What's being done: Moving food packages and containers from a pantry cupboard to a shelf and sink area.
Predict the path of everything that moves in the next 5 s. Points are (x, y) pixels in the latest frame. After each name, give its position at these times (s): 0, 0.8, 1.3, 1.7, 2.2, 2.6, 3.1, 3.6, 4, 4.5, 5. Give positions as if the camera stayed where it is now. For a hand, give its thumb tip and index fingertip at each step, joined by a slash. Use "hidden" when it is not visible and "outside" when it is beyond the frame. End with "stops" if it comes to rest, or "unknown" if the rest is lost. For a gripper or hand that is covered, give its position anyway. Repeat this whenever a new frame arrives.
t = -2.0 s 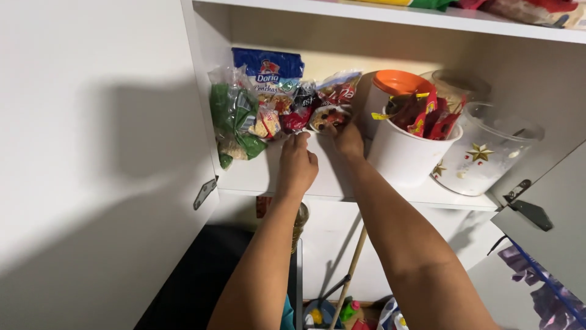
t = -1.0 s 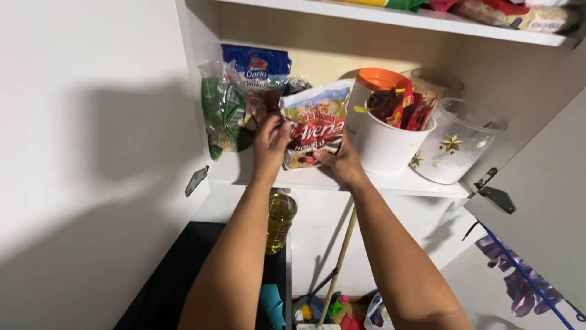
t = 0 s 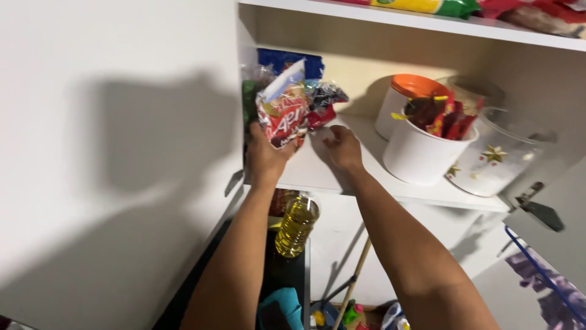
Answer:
Avena oat flakes bag: (283, 108) (280, 107) (279, 107) (276, 114) (325, 137) (364, 185) (372, 155) (394, 161) (228, 165) outside hidden
red and black bean bag: (322, 104) (313, 107) (328, 125) (360, 163) (480, 258) outside hidden hidden hidden hidden hidden
left hand: (295, 143)/(263, 126) (293, 140)/(257, 125) (292, 140)/(256, 125) (284, 138)/(256, 128) (346, 164)/(325, 142) (404, 221)/(364, 169) (387, 197)/(354, 175) (356, 199)/(348, 201) (201, 222)/(222, 229) outside unknown
right hand: (323, 139)/(331, 128) (314, 115)/(324, 120) (334, 112)/(345, 116) (356, 120)/(360, 124) (385, 114)/(402, 101) (408, 134)/(420, 118) (401, 175)/(403, 149) (395, 172)/(380, 165) (286, 255)/(286, 176) outside/(57, 300) outside

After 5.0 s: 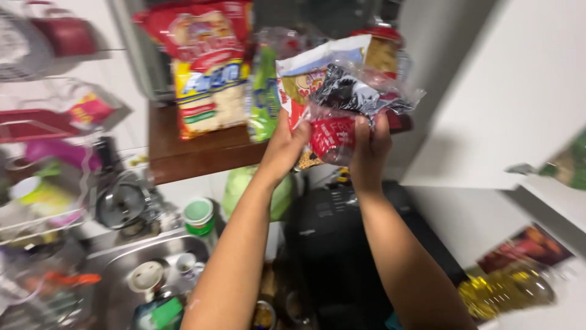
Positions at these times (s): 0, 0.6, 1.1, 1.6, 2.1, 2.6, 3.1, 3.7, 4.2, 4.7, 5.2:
Avena oat flakes bag: (302, 92) (180, 89) (178, 75) (159, 71) (147, 71) (164, 77) (167, 79) (171, 83) (171, 83) (171, 83) hidden
red and black bean bag: (348, 112) (256, 89) (253, 89) (234, 86) (225, 86) (239, 96) (241, 88) (243, 90) (250, 100) stops
left hand: (311, 115)/(304, 101) (162, 86)/(161, 98) (204, 87)/(193, 57) (201, 82)/(185, 45) (188, 83)/(172, 46) (188, 118)/(180, 98) (194, 131)/(200, 95) (212, 143)/(209, 115) (248, 151)/(247, 121) (428, 172)/(446, 135) (557, 219)/(578, 188)
right hand: (362, 114)/(366, 119) (272, 90)/(276, 83) (259, 99)/(285, 80) (212, 95)/(203, 64) (200, 100)/(193, 60) (241, 114)/(234, 108) (227, 126)/(214, 98) (256, 133)/(247, 120) (273, 139)/(266, 125) (455, 146)/(454, 131) outside

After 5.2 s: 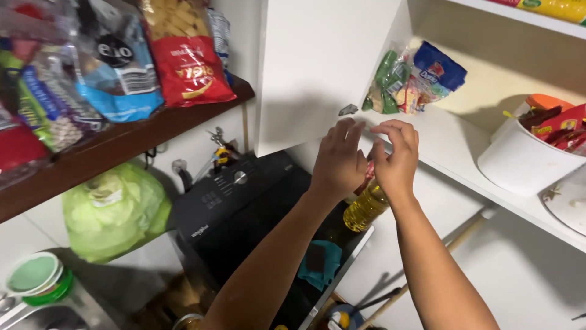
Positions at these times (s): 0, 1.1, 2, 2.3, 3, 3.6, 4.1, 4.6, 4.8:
green and clear plastic food bag: (386, 82) (413, 93) (423, 112) (431, 117) (417, 115) (413, 116) (411, 125) (406, 124) (390, 121)
blue Doria pasta bag: (433, 73) (433, 73) (433, 73) (433, 73) (433, 73) (434, 70) (458, 103) (450, 94) (439, 80)
left hand: (360, 152)/(363, 122) (404, 146)/(393, 108) (424, 134)/(394, 101) (440, 147)/(416, 97) (428, 121)/(409, 109) (419, 122)/(407, 110) (419, 131)/(407, 96) (425, 118)/(414, 104) (407, 111)/(392, 100)
right hand: (379, 140)/(374, 132) (403, 106)/(435, 98) (436, 130)/(437, 130) (441, 117)/(432, 122) (441, 122)/(448, 115) (430, 100)/(434, 101) (452, 141)/(465, 127) (439, 142)/(445, 130) (437, 133)/(441, 127)

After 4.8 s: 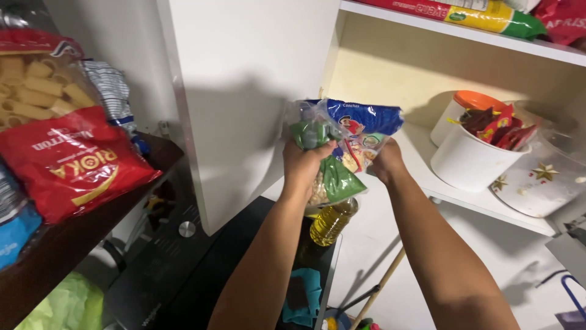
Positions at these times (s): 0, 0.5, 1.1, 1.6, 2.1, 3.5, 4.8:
green and clear plastic food bag: (322, 154) (309, 132) (293, 116) (272, 121) (256, 147) (254, 165) (268, 219)
blue Doria pasta bag: (364, 128) (333, 88) (320, 75) (300, 79) (287, 105) (290, 127) (301, 185)
small yellow packet: hidden hidden hidden (330, 110) (341, 111) hidden (322, 189)
left hand: (337, 143)/(318, 129) (318, 118)/(291, 108) (301, 104)/(277, 98) (288, 113)/(263, 102) (266, 125)/(239, 114) (270, 145)/(249, 131) (287, 195)/(255, 182)
right hand: (370, 147)/(372, 141) (344, 122)/(347, 114) (325, 115)/(331, 106) (333, 128)/(336, 113) (347, 124)/(350, 113) (319, 132)/(318, 130) (321, 181)/(325, 175)

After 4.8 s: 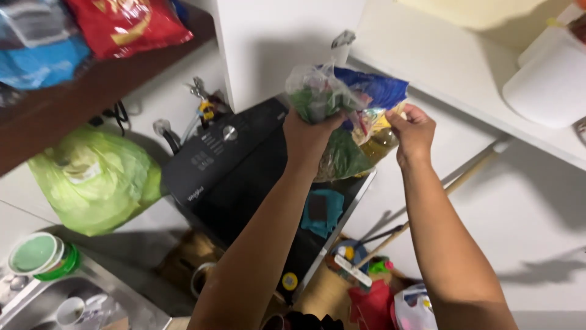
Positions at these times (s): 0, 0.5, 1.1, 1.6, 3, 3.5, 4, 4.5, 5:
green and clear plastic food bag: (328, 124) (291, 182) (274, 204) (272, 212) (281, 214) (317, 236) stops
blue Doria pasta bag: (371, 96) (313, 165) (284, 186) (266, 187) (268, 193) stops
small yellow packet: (385, 121) (334, 169) (312, 193) (299, 204) (304, 214) stops
white tub of red sachets: (551, 81) (551, 81) (551, 81) (551, 81) (551, 81) (551, 81) (551, 81) outside (567, 114)
left hand: (349, 110)/(315, 93) (300, 174)/(274, 167) (276, 194)/(264, 193) (284, 213)/(253, 199) (289, 220)/(263, 203) (361, 176)/(353, 150) (548, 171)/(581, 141) outside (559, 125)/(558, 91)
right hand: (386, 111)/(393, 105) (337, 171)/(343, 169) (320, 192)/(321, 192) (303, 206)/(311, 199) (310, 216)/(314, 209) (396, 173)/(401, 170) (575, 190)/outside outside outside

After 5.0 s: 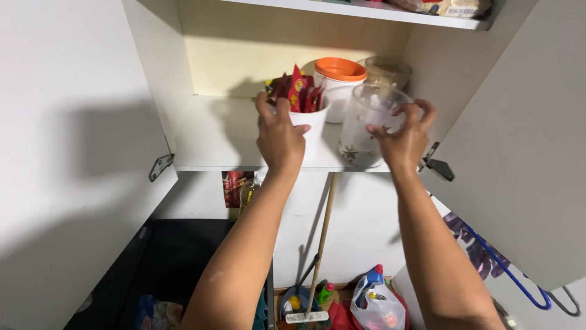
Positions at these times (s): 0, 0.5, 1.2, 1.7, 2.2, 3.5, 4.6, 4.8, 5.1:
white tub of red sachets: (298, 121) (258, 116) (258, 122) stops
clear container with gold stars: (373, 126) (326, 123) (324, 123) (324, 123) (324, 123) (324, 123) (324, 123) (324, 123) (315, 128)
purple sachet: hidden (392, 115) (393, 119) (389, 128) (382, 182) (221, 320) hidden hidden hidden
left hand: (307, 128)/(286, 105) (277, 122)/(254, 105) (366, 164)/(370, 150) (363, 163)/(369, 147) (329, 198)/(330, 184) outside (270, 168)/(250, 135) (269, 147)/(254, 117) (260, 137)/(246, 116)
right hand: (371, 128)/(397, 116) (328, 133)/(349, 98) (393, 135)/(409, 106) (399, 130)/(400, 126) (388, 181)/(389, 179) (251, 319)/(250, 314) (338, 153)/(348, 138) (323, 136)/(341, 104) (308, 131)/(330, 111)

